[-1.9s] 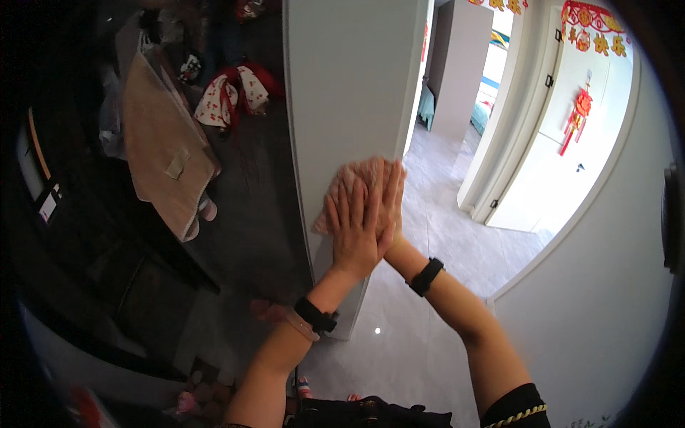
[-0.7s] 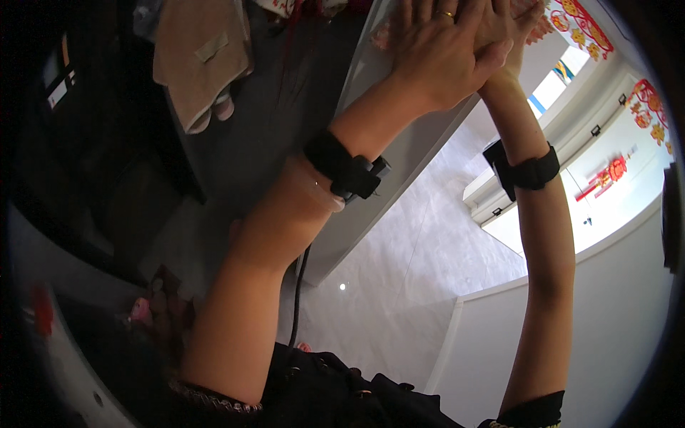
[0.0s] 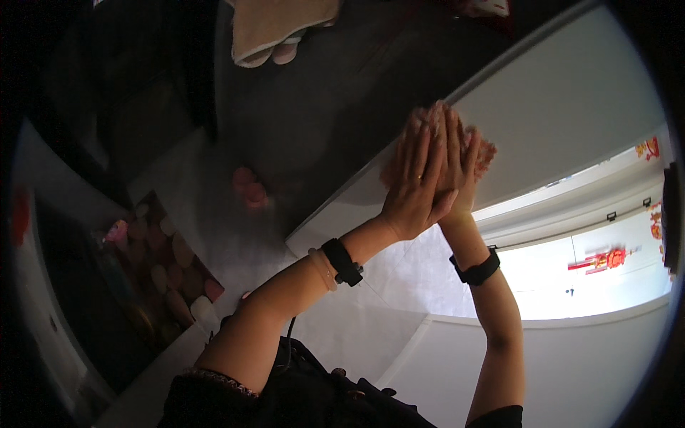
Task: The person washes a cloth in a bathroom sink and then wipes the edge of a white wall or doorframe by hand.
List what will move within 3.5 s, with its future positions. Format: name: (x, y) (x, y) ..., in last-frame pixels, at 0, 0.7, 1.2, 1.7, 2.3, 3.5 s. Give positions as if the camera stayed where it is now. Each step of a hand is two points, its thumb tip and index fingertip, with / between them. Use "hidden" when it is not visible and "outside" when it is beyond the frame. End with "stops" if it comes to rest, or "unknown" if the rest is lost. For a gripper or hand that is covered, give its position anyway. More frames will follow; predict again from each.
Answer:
pink and white cloth: (439, 152) (415, 178) (391, 186) (402, 176) (487, 143) (350, 230)
right hand: (418, 152)/(426, 113) (402, 190)/(403, 159) (375, 205)/(373, 176) (388, 192)/(374, 158) (454, 150)/(470, 101) (349, 238)/(337, 222)

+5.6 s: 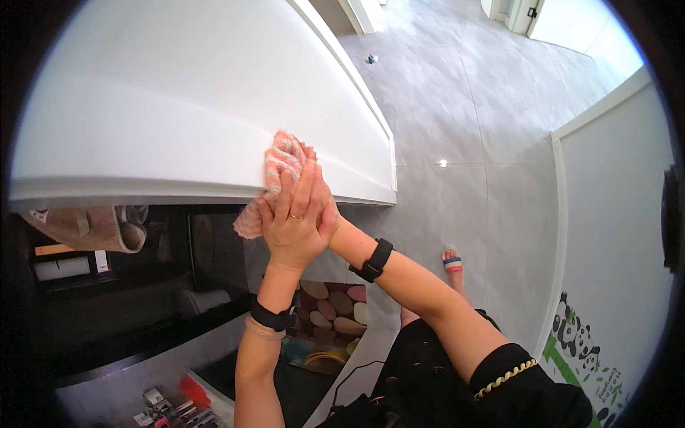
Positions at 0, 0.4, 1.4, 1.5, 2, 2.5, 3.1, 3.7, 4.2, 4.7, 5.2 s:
pink and white cloth: (281, 177) (335, 188) (347, 189) (346, 187) (305, 250) (187, 276) (291, 217) (308, 204) (206, 241) (162, 226) (265, 191)
left hand: (326, 203)/(318, 171) (355, 215)/(357, 192) (363, 212)/(363, 194) (366, 212)/(365, 192) (360, 268)/(346, 241) (248, 305)/(183, 287) (339, 236)/(295, 224) (338, 220)/(303, 209) (244, 261)/(195, 245) (216, 253)/(150, 224) (308, 206)/(251, 192)
right hand: (280, 204)/(276, 172) (328, 203)/(332, 178) (343, 214)/(344, 189) (344, 213)/(343, 185) (315, 247)/(302, 200) (213, 277)/(164, 262) (296, 232)/(265, 215) (327, 214)/(296, 203) (229, 241)/(190, 233) (183, 228)/(128, 221) (279, 202)/(242, 180)

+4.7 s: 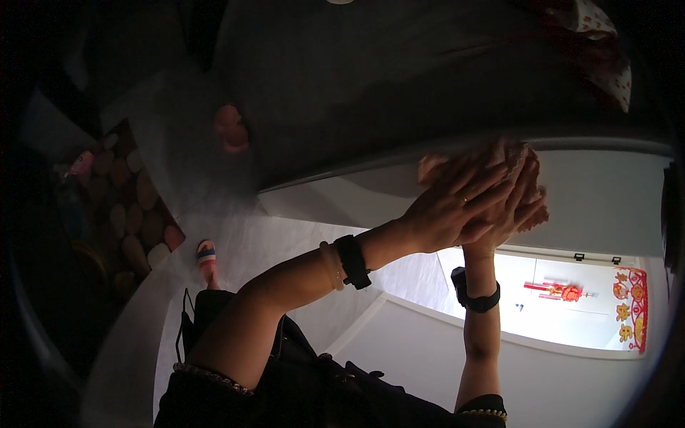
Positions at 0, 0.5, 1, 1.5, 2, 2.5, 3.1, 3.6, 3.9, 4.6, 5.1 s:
pink and white cloth: (492, 179) (431, 185) (418, 165) (498, 150) (559, 184) (632, 222) (573, 206) (500, 215) (469, 207) (440, 207) (438, 191)
left hand: (488, 228)/(504, 185) (432, 218)/(433, 177) (424, 181)/(408, 148) (501, 192)/(506, 139) (555, 246)/(585, 199) (631, 255)/(650, 194) (567, 232)/(579, 174) (500, 229)/(499, 182) (470, 218)/(467, 183) (433, 217)/(427, 195) (448, 202)/(432, 191)
right hand: (472, 174)/(505, 149) (417, 190)/(432, 163) (395, 171)/(399, 145) (469, 148)/(490, 113) (540, 185)/(576, 156) (606, 209)/(632, 181) (550, 196)/(571, 171) (481, 210)/(498, 184) (447, 212)/(461, 186) (418, 217)/(431, 194) (425, 206)/(426, 184)

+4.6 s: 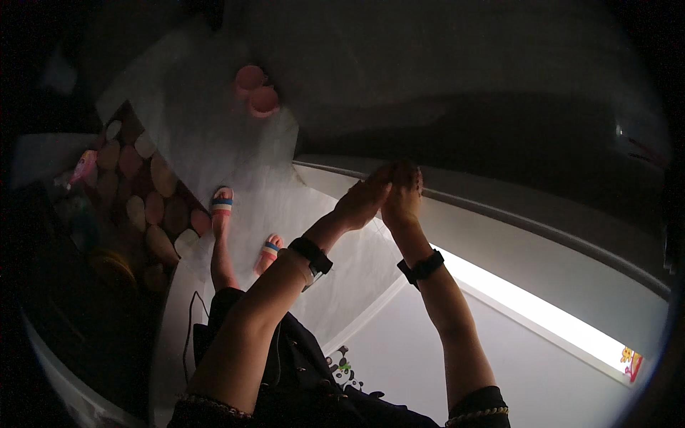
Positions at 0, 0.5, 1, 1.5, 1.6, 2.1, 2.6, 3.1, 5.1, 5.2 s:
pink and white cloth: (400, 175) (392, 166) (452, 153) (393, 149) (393, 151) (349, 152) (343, 161) (336, 161) (358, 208) (358, 204)
left hand: (389, 185)/(391, 166) (393, 178)/(391, 164) (457, 196)/(475, 163) (402, 180)/(406, 156) (393, 178)/(396, 156) (341, 173)/(345, 153) (317, 191)/(324, 177) (317, 184)/(316, 175) (328, 233)/(322, 225) (328, 231)/(322, 224)
right hand: (384, 183)/(394, 164) (384, 177)/(385, 160) (438, 171)/(444, 135) (384, 162)/(388, 141) (382, 168)/(385, 150) (353, 163)/(351, 153) (336, 178)/(328, 159) (323, 171)/(327, 153) (360, 223)/(356, 205) (360, 218)/(354, 201)

